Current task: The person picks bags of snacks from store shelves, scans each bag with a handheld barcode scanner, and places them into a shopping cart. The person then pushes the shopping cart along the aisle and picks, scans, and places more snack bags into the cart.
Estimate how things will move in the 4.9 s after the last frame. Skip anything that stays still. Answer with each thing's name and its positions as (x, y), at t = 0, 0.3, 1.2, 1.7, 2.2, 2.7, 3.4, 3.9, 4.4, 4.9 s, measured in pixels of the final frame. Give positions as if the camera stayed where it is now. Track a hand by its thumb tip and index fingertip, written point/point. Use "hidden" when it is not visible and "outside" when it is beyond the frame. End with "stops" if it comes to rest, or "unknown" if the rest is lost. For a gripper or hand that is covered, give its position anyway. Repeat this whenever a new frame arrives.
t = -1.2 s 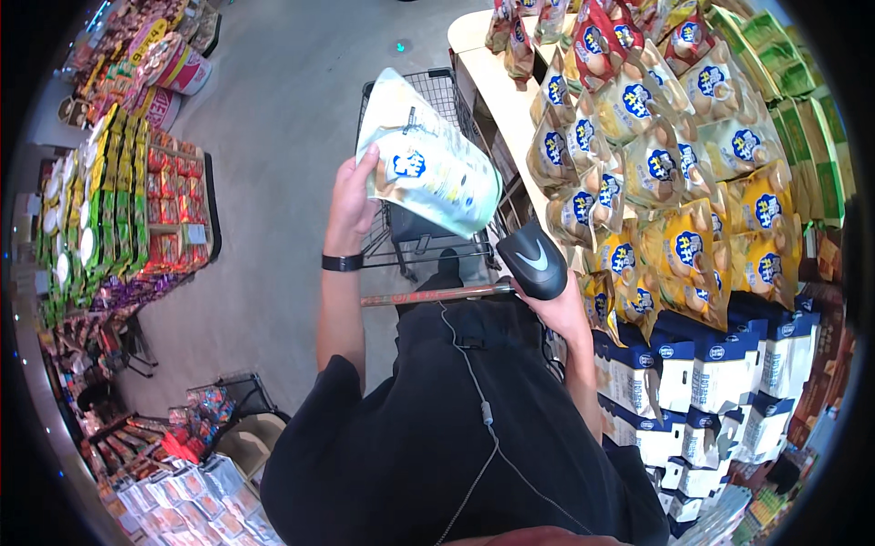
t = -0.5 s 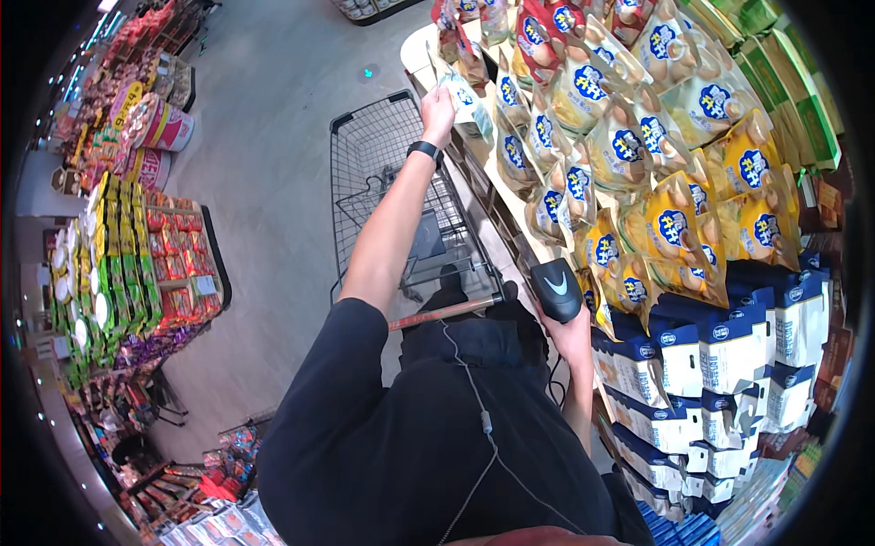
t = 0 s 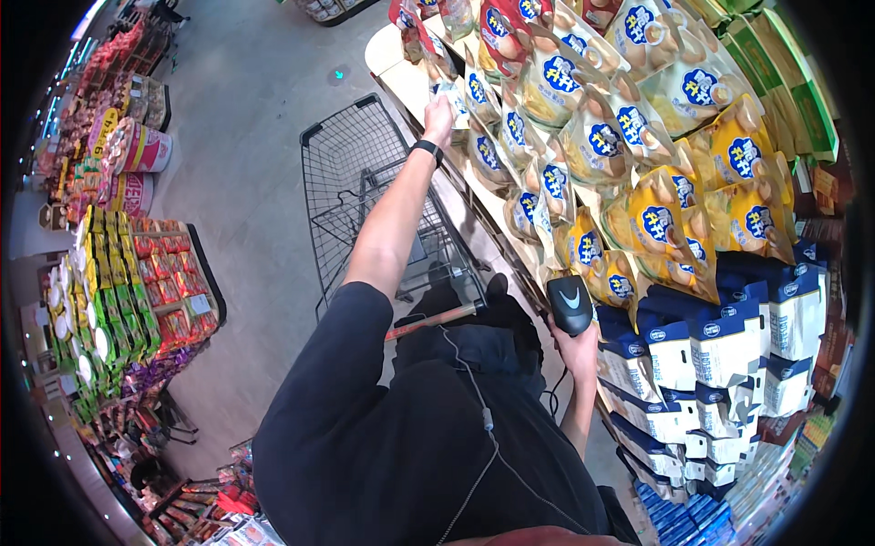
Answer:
wire shopping cart: (376, 212) (376, 212) (367, 217) (364, 204) (342, 172) (329, 146) (323, 120) (315, 101) (320, 103) (307, 97)
black handheld barcode scanner: (570, 303) (565, 295) (477, 302) (463, 285) (423, 233) (408, 187) (376, 162) (358, 137) (382, 122) (402, 107)
left hand: (440, 93)/(450, 91) (446, 93)/(444, 89) (345, 340)/(339, 343) (335, 326)/(338, 334) (305, 278)/(307, 288) (288, 244)/(293, 253) (270, 214)/(271, 224) (255, 188)/(255, 198) (246, 167)/(238, 165) (404, 26)/(390, 10)
right hand: (550, 320)/(557, 324) (549, 315)/(557, 315) (482, 325)/(488, 293) (458, 305)/(473, 281) (422, 256)/(433, 230) (406, 208)/(420, 182) (372, 180)/(386, 168) (351, 153)/(363, 143) (365, 136)/(377, 133) (385, 124)/(395, 116)

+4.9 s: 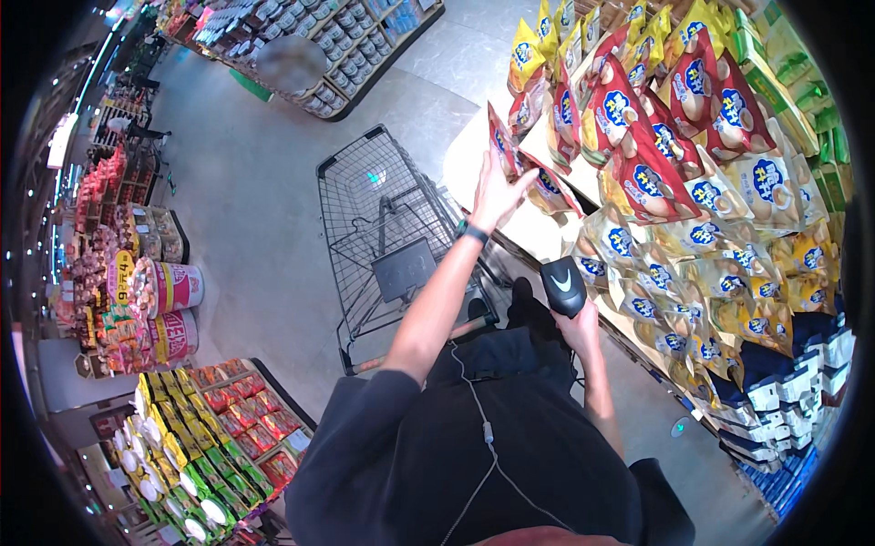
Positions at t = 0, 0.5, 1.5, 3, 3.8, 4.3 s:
black handheld barcode scanner: (563, 285) (575, 282) (544, 266) (486, 318) (505, 330) (523, 323)
red snack bag: (503, 143) (489, 149) (346, 250) (376, 297) (381, 297) (368, 302)
left hand: (532, 175)/(497, 144) (498, 155)/(499, 156) (314, 272)/(318, 258) (376, 326)/(372, 307) (390, 320)/(396, 302) (404, 301)/(396, 280)
right hand: (554, 311)/(558, 297) (568, 310)/(573, 295) (532, 293)/(539, 285) (473, 337)/(484, 341) (494, 349)/(506, 346) (512, 341)/(523, 337)

